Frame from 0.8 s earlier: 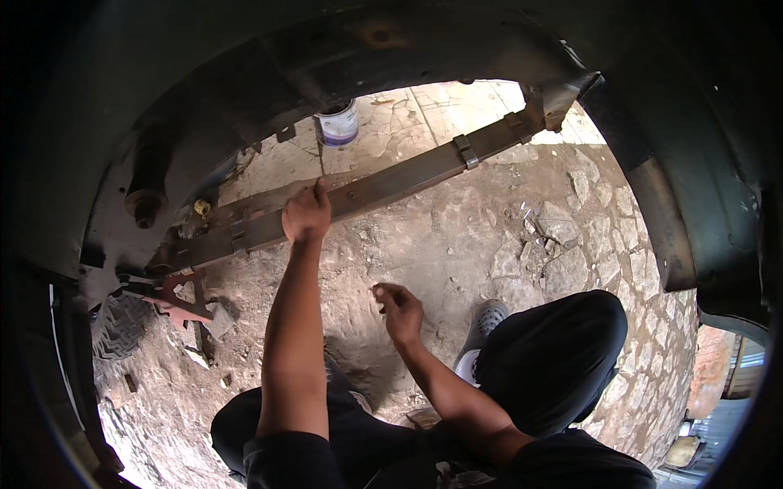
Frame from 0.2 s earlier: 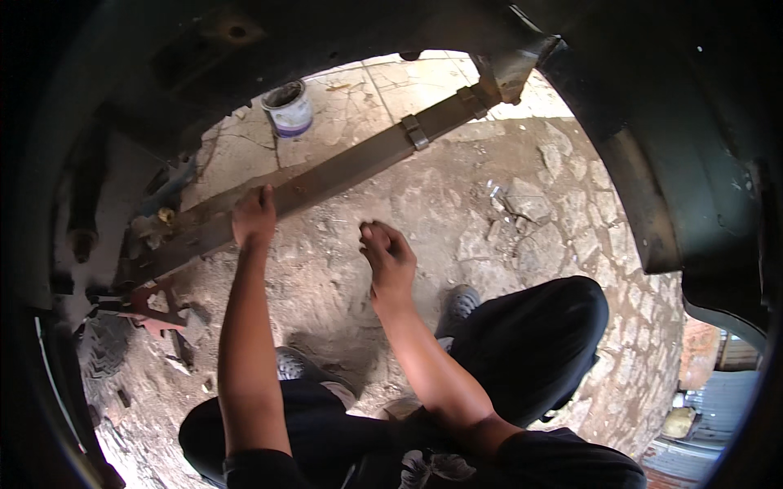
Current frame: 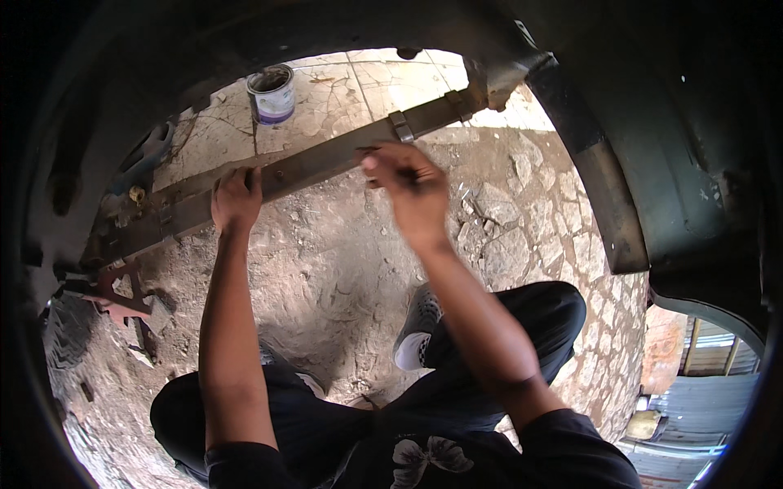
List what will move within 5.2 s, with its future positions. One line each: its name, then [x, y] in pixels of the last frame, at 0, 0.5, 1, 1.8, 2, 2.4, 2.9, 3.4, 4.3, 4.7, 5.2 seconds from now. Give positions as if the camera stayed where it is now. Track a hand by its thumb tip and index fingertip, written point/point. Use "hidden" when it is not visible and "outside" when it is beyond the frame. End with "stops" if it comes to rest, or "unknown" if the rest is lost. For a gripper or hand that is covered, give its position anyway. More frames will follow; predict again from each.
small piece of brown sandpaper: [371, 153] [383, 217] [325, 262] [310, 302] [327, 292] [322, 298] [317, 291] [314, 298] [315, 298] [308, 300] [312, 304]
left hand: [256, 168]/[246, 166] [382, 204]/[391, 211] [323, 254]/[316, 258] [305, 288]/[301, 293] [322, 298]/[319, 288] [314, 296]/[312, 291] [319, 297]/[311, 289] [314, 296]/[314, 294] [315, 298]/[309, 292] stops
right hand: [367, 160]/[373, 151] [388, 231]/[392, 211] [337, 266]/[341, 248] [321, 315]/[324, 304] [327, 302]/[332, 292] [325, 310]/[335, 305] [328, 300]/[324, 286] [319, 305]/[321, 286] [332, 298]/[326, 277] [336, 298]/[318, 274] [331, 303]/[317, 288]

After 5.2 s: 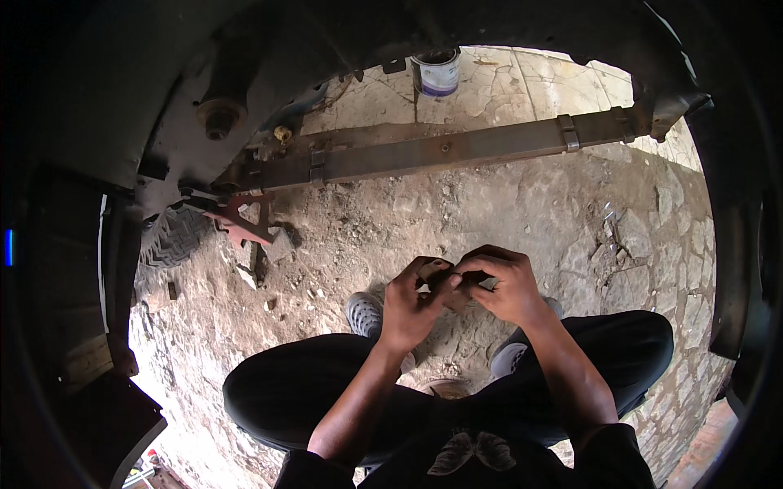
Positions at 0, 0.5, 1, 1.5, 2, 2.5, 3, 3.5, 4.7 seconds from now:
small piece of brown sandpaper: [449, 281] [453, 284] [448, 282] [454, 281] [474, 267] [473, 275] [473, 267] [468, 279] [443, 271]
left hand: [455, 279]/[444, 267] [460, 291]/[455, 274] [448, 282]/[449, 267] [448, 276]/[447, 269] [450, 274]/[448, 262] [451, 262]/[454, 254] [464, 278]/[454, 261] [460, 293]/[453, 272] [435, 273]/[441, 263]
right hand: [467, 285]/[460, 267] [472, 277]/[464, 256] [463, 278]/[457, 258] [462, 270]/[464, 261] [491, 252]/[489, 246] [497, 273]/[492, 264] [483, 284]/[487, 256] [484, 276]/[489, 270] [442, 284]/[450, 264]

